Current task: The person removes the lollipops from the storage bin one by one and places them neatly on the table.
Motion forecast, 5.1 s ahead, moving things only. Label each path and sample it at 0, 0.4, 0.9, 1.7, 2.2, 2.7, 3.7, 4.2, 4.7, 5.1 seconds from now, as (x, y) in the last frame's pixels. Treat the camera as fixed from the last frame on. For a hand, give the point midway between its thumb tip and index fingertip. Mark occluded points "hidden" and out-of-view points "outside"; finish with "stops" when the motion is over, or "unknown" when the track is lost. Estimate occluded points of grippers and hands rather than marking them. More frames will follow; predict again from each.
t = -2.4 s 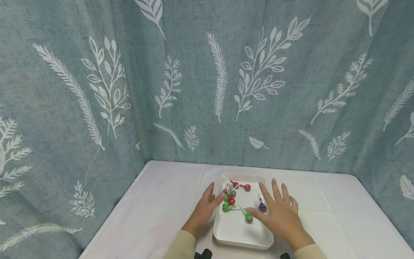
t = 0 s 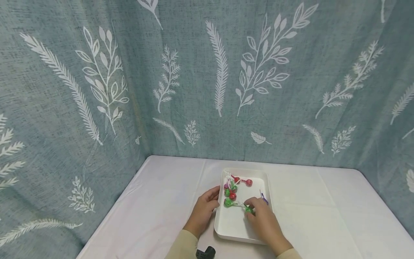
green lollipop: (249, 210) (251, 203) (267, 193) (298, 193) (301, 198) (299, 199) stops
right hand: (235, 206) (240, 200) (258, 188) (289, 189) (295, 192) (293, 193) (295, 191) (293, 188) (288, 185) (282, 182)

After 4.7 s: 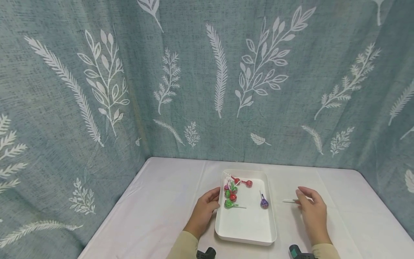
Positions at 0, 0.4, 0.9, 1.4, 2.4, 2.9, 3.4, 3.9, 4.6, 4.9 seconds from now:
green lollipop: (230, 204) (230, 204) (230, 204) (230, 204) (230, 204) (230, 204) (230, 204) (225, 204) (229, 213) (229, 212)
right hand: (288, 186) (281, 183) (270, 180) (252, 184) (228, 189) (218, 195) (215, 200) (212, 206) (216, 212) (215, 210)

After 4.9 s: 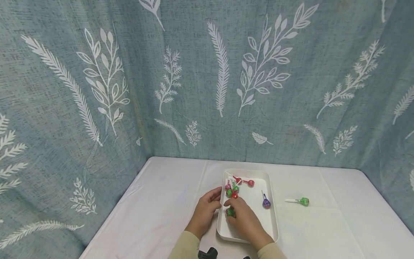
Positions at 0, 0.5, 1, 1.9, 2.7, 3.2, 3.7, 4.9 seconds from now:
green lollipop: (231, 212) (234, 206) (239, 200) (249, 194) (272, 194) (284, 198) (295, 200) (304, 207)
right hand: (217, 210) (220, 204) (225, 197) (240, 190) (263, 189) (275, 193) (286, 194) (298, 200)

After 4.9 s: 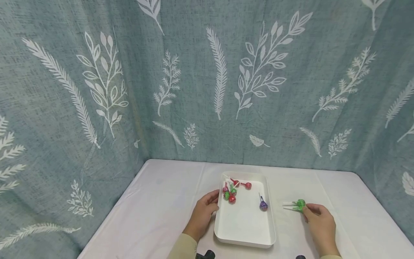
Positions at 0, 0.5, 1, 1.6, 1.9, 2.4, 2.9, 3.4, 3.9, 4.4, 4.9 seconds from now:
right hand: (295, 202) (296, 201) (299, 201) (300, 197) (295, 194) (286, 192) (272, 191) (263, 190) (253, 191) (240, 191) (231, 187)

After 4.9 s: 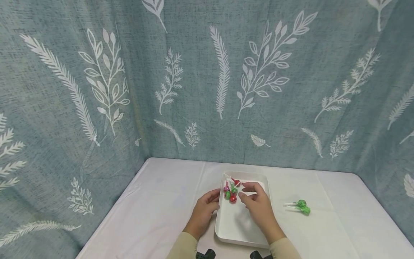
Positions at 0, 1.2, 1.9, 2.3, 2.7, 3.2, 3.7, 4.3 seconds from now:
red lollipop: (233, 199) (233, 199) (230, 199) (234, 195) (236, 190) (247, 189) (259, 192) (273, 198)
right hand: (232, 187) (220, 196) (219, 197) (221, 193) (225, 187) (235, 186) (249, 189) (262, 193)

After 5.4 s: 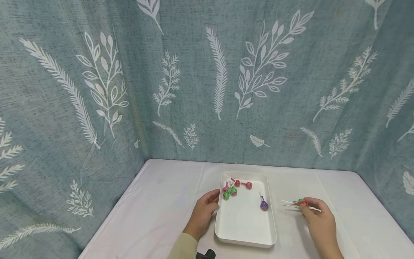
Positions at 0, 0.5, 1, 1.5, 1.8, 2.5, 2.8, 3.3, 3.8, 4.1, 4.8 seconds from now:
red lollipop: (302, 204) (309, 212) (305, 217) stops
right hand: (291, 199) (299, 205) (297, 208) (299, 209) (302, 207) (306, 204) (305, 203) (294, 199) (282, 196) (271, 196) (247, 194)

